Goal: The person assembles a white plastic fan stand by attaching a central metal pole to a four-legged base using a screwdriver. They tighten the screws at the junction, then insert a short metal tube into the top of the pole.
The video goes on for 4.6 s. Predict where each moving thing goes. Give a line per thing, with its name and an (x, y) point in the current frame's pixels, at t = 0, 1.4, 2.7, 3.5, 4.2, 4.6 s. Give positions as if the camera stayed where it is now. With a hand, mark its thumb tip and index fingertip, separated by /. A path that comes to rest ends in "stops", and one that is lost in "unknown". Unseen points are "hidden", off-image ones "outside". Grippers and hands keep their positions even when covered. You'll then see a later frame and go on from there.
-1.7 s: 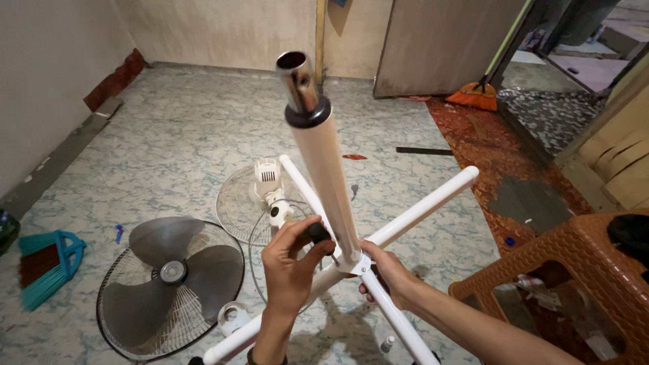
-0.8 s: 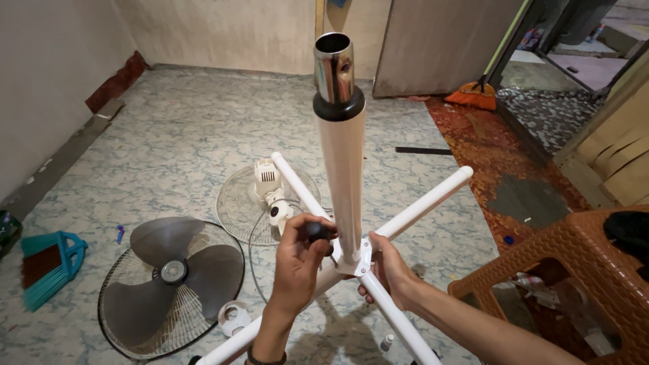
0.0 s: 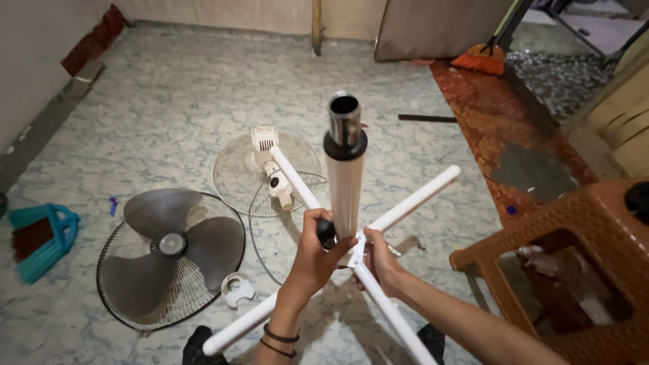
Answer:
white fan stand with pole and four legs: (347, 233) (359, 264) (349, 267) (346, 271) stops
black-handled screwdriver: (327, 233) (348, 256) (340, 260) (360, 288) (363, 274) (363, 272)
left hand: (353, 240)/(331, 220) (366, 266)/(353, 253) (354, 269)/(344, 257) (364, 303)/(351, 277) (328, 304)/(326, 284) (329, 305)/(327, 286)
right hand: (368, 229)/(344, 254) (372, 267)/(347, 279) (353, 288)/(347, 292) (351, 283)/(358, 288) (357, 275)/(363, 275) (357, 273)/(364, 273)

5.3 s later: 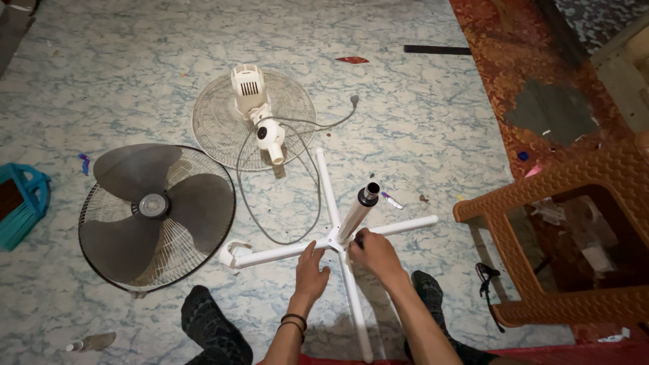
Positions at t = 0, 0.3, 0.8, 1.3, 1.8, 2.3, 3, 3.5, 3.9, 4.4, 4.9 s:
black-handled screwdriver: (358, 239) (352, 241) (356, 243) (370, 227) (368, 227) (368, 226) (369, 226) (369, 225) (368, 225) (369, 224) (364, 227)
left hand: (326, 270)/(323, 250) (326, 269)/(324, 251) (327, 268)/(324, 248) (331, 267)/(325, 244) (337, 280)/(342, 248) stops
right hand: (350, 244)/(359, 239) (344, 242)/(358, 246) (362, 243)/(358, 238) (365, 228)/(371, 227) stops

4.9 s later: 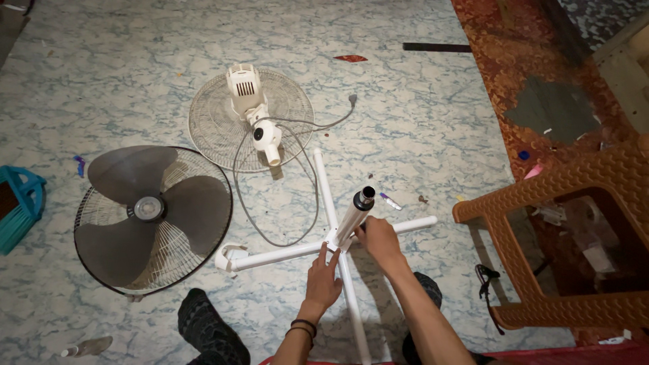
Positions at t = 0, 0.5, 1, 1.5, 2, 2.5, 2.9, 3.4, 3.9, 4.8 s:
black-handled screwdriver: (361, 228) (357, 231) (378, 235) (362, 261) (359, 267) (359, 258) (357, 256) (360, 246) (346, 247) (308, 232)
left hand: (337, 282)/(338, 249) (335, 282)/(335, 251) (329, 258)/(316, 235) (329, 243)/(326, 237) (330, 246)/(330, 233) (337, 252)/(329, 231) (336, 249)/(329, 232) (328, 252)/(323, 230) (344, 266)/(337, 240) (317, 238)/(310, 225)
right hand: (357, 228)/(367, 230) (362, 228)/(354, 224) (374, 241)/(378, 235) (359, 257)/(369, 255) (358, 260)/(366, 260) (358, 254)/(366, 252) (356, 255)/(366, 253) (353, 250)/(360, 244) (339, 253)/(347, 245) (330, 288)/(349, 274)

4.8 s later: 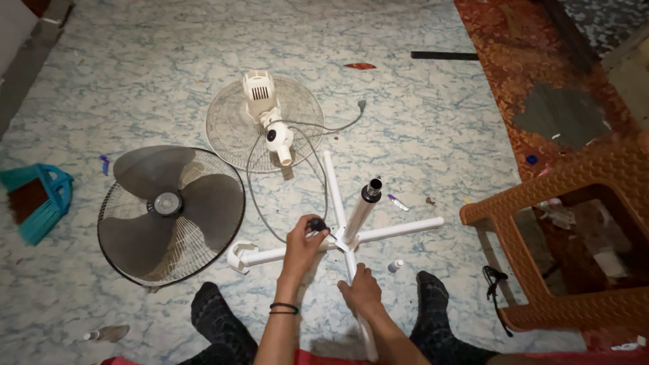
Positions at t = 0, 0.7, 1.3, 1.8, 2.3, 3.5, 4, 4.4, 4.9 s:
black-handled screwdriver: (318, 226) (325, 227) (326, 228) (332, 229) (332, 229) (338, 225) (334, 227) (338, 225) (339, 224)
left hand: (327, 232)/(320, 220) (330, 233)/(327, 219) (331, 233)/(330, 220) (336, 236)/(337, 225) (342, 234)/(331, 223) (347, 232)/(341, 218) (346, 233)/(338, 220) (343, 232)/(342, 216) (338, 231)/(343, 219)
right hand: (339, 285)/(357, 271) (343, 285)/(357, 271) (343, 286)/(357, 272) (344, 283)/(359, 269) (360, 225)/(368, 193) (351, 214)/(355, 202) stops

